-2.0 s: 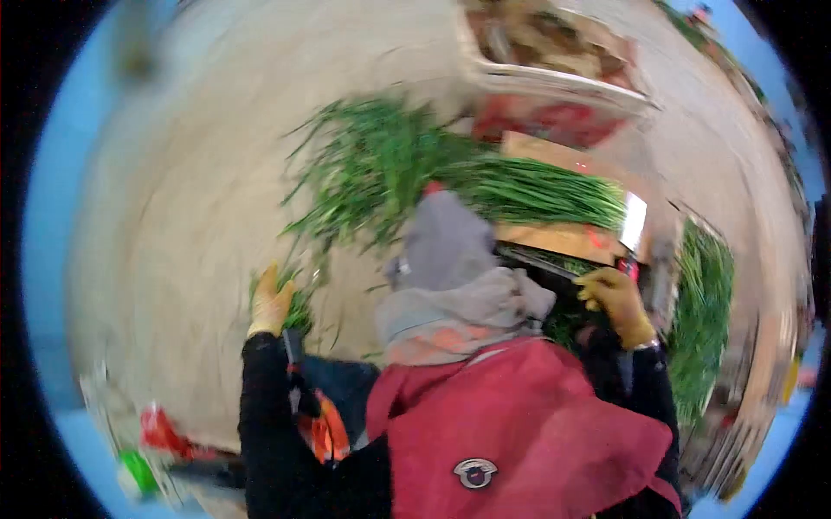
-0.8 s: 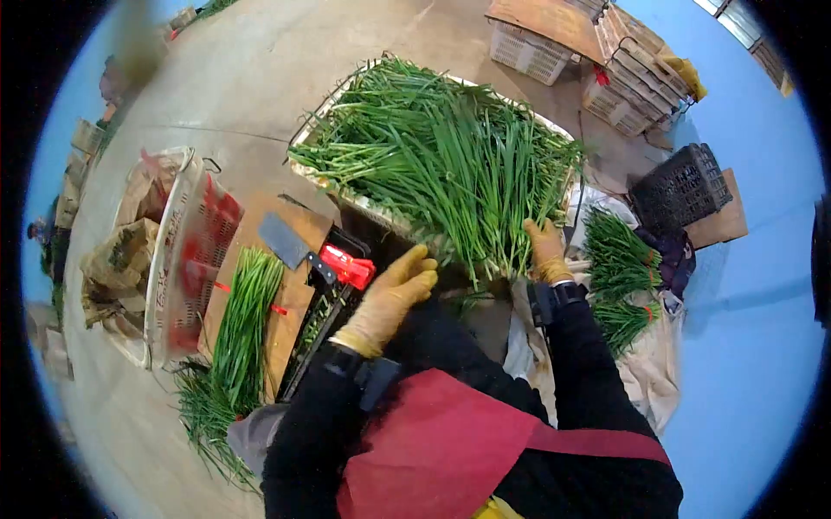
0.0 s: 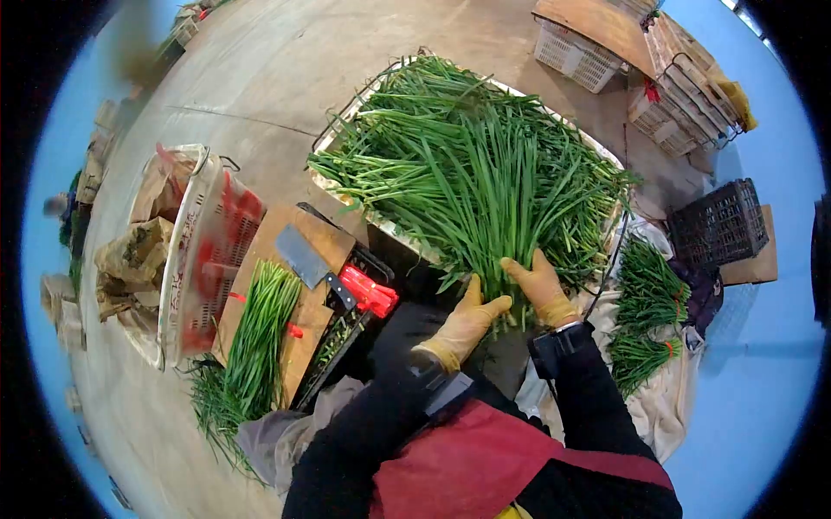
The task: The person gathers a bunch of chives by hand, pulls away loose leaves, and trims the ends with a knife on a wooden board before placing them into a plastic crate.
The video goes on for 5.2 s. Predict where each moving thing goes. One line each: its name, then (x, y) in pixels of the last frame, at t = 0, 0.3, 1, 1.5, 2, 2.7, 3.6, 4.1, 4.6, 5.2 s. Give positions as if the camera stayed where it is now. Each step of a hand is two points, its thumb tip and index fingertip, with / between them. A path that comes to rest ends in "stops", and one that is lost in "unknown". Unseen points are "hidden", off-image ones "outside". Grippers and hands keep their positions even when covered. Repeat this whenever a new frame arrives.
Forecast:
bunch of long green chives: (495, 218) (501, 218) (503, 262) (341, 298) (226, 410) (265, 444) (300, 487) stops
left hand: (508, 297)/(498, 275) (516, 317)/(508, 282) (474, 303)/(491, 280) (260, 396)/(321, 290) (154, 507)/(145, 425) (268, 475)/(254, 450) outside/(256, 518) outside outside outside/(266, 518)
right hand: (505, 262)/(513, 247) (494, 276)/(495, 256) (523, 367)/(513, 327) (460, 433)/(431, 405) (357, 476)/(325, 464) (311, 454)/(272, 416) (313, 430)/(328, 431) (362, 432)/(350, 415) (326, 399)/(332, 404) (332, 436)/(333, 429)

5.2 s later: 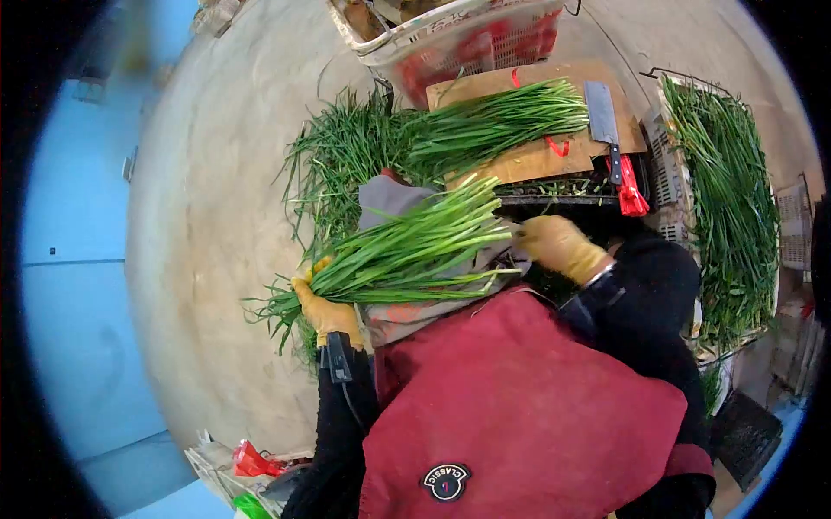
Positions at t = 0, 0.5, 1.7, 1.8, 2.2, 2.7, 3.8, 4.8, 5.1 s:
bunch of long green chives: (393, 259) (392, 256) (386, 265) (392, 264) (395, 262) (397, 260) (393, 260) (391, 259) (375, 259)
left hand: (295, 280)/(316, 263) (290, 278)/(310, 270) (271, 286)/(291, 286) (281, 282)/(299, 279) (288, 278)/(305, 273) (293, 269)/(314, 264) (284, 271)/(304, 266) (279, 270)/(300, 264) (257, 277)/(274, 270)
right hand: (520, 249)/(522, 245) (509, 226)/(501, 223) (535, 222)/(537, 220) (524, 213)/(514, 207) (513, 211)/(500, 207) (494, 236)/(483, 218) (490, 241)/(484, 234) (486, 251)/(474, 238) (546, 215)/(540, 222)

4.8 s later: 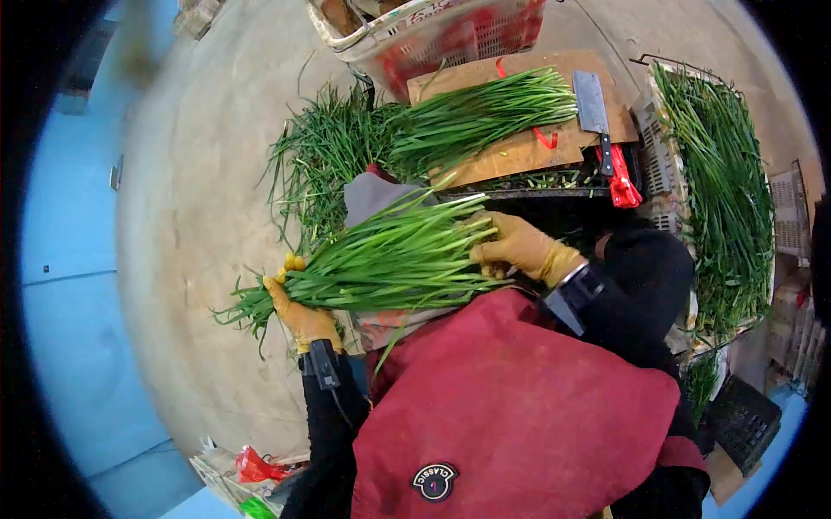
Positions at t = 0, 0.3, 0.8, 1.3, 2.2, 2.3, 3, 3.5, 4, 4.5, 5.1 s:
bunch of long green chives: (377, 263) (360, 264) (335, 270) (424, 233) (413, 298) (413, 292) (473, 289) (479, 293) (483, 291) (483, 285) (472, 280)
left hand: (263, 280)/(284, 274) (241, 289)/(258, 282) (188, 285)/(225, 288) unknown
right hand: (474, 254)/(461, 240) (536, 212)/(531, 219) (536, 218)/(529, 226) (509, 260)/(451, 250) (475, 179)/(445, 180) (464, 173)/(430, 173) (510, 205)/(490, 189) (612, 206)/(593, 198) (589, 139)/(557, 142) (598, 145)/(565, 113) (530, 232)/(515, 200)

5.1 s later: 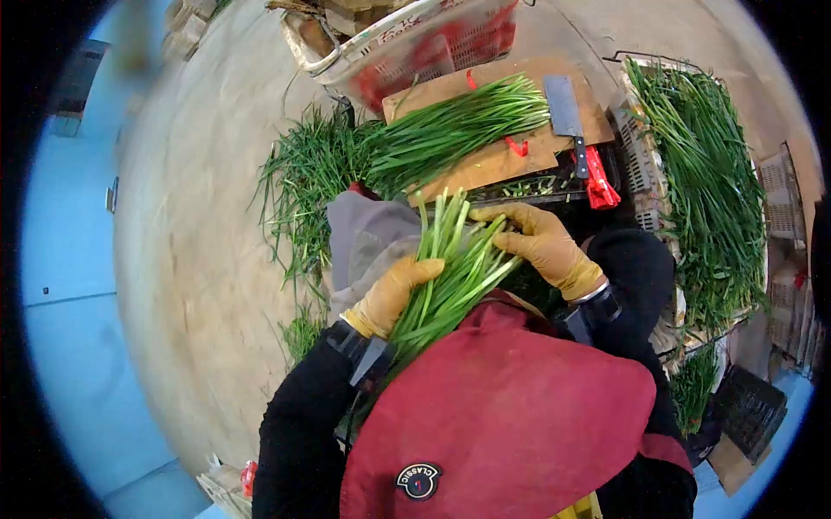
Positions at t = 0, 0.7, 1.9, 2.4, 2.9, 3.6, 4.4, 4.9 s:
bunch of long green chives: (438, 293) (438, 295) (444, 287) (442, 289) (434, 294) (442, 291) (410, 304) (356, 324)
grey cloth rag: (383, 266) (383, 266) (383, 266) (383, 266) (383, 266) (383, 266) (383, 266) (434, 281)
left hand: (442, 261)/(464, 253) (452, 276)/(469, 255) (470, 289)/(468, 243) (470, 299)/(466, 242) (459, 299)/(452, 248) (464, 290)/(469, 257) (424, 296)/(457, 273) (375, 320)/(383, 301)
right hand: (493, 243)/(478, 213) (496, 263)/(484, 248) (565, 211)/(554, 195) (478, 252)/(482, 245) (556, 200)/(551, 195) (491, 229)/(488, 225) (434, 249)/(411, 225) (483, 249)/(479, 242)

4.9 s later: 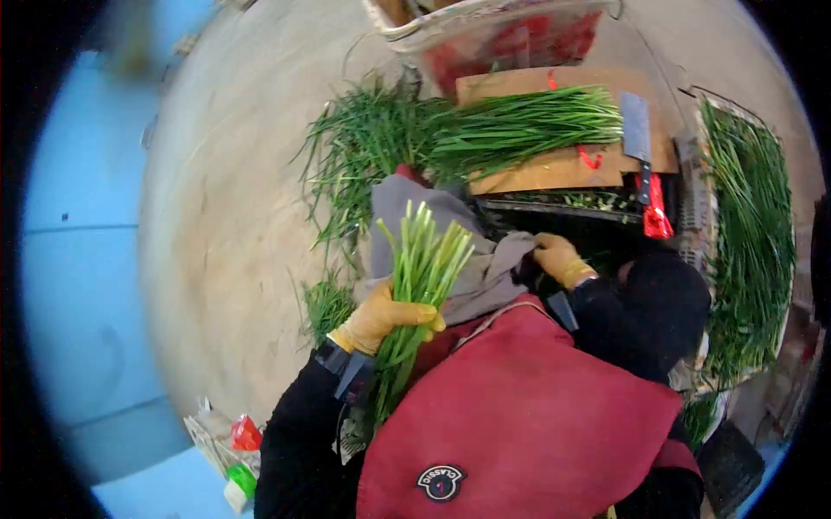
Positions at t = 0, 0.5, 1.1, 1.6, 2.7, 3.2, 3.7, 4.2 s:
bunch of long green chives: (409, 309) (394, 346) (405, 342) (409, 341) (483, 306) (485, 304) (588, 269) (670, 256)
grey cloth rag: (483, 275) (457, 249) (477, 248) (487, 272) (463, 271) stops
left hand: (433, 310)/(440, 290) (430, 320)/(433, 297) (440, 329)/(440, 292) (439, 340)/(442, 320) (508, 276)/(522, 265) (509, 250)/(514, 251) (460, 306)/(470, 291) (431, 206)/(447, 186)
right hand: (536, 253)/(533, 244) (446, 291)/(425, 276) (448, 311)/(435, 295) (533, 267)/(522, 258) (519, 243)/(487, 214) (516, 243)/(495, 219) (734, 208)/(727, 176) (790, 237)/(793, 203)

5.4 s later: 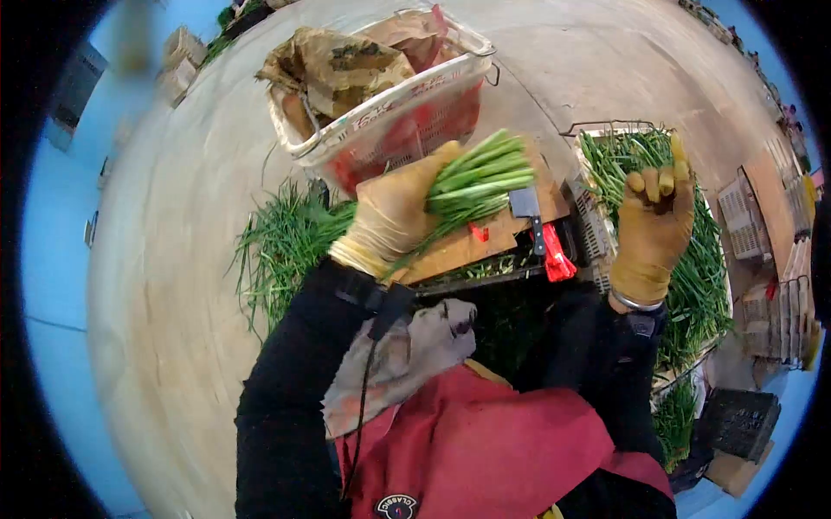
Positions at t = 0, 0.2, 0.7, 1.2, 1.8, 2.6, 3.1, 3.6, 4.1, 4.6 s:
bunch of long green chives: (637, 201) (637, 201) (637, 201) (645, 201) (660, 184) (640, 186) (651, 170) (662, 178) (714, 219) (713, 247)
left hand: (449, 200)/(454, 146) (434, 181)/(443, 144) (474, 209)/(468, 161) (484, 191)/(473, 148) (500, 190)/(483, 154) (505, 191)/(493, 155) (500, 190)/(489, 154) (501, 185)/(502, 145) (693, 229)/(681, 184) (694, 258)/(680, 210)
right hand: (683, 173)/(679, 143) (637, 199)/(633, 184) (639, 217)/(641, 190) (622, 185)/(629, 175) (656, 167)/(663, 156) (619, 166)/(627, 166) (648, 144)/(657, 141) (654, 148)/(660, 138) (717, 219)/(727, 187) (730, 238)/(745, 229)

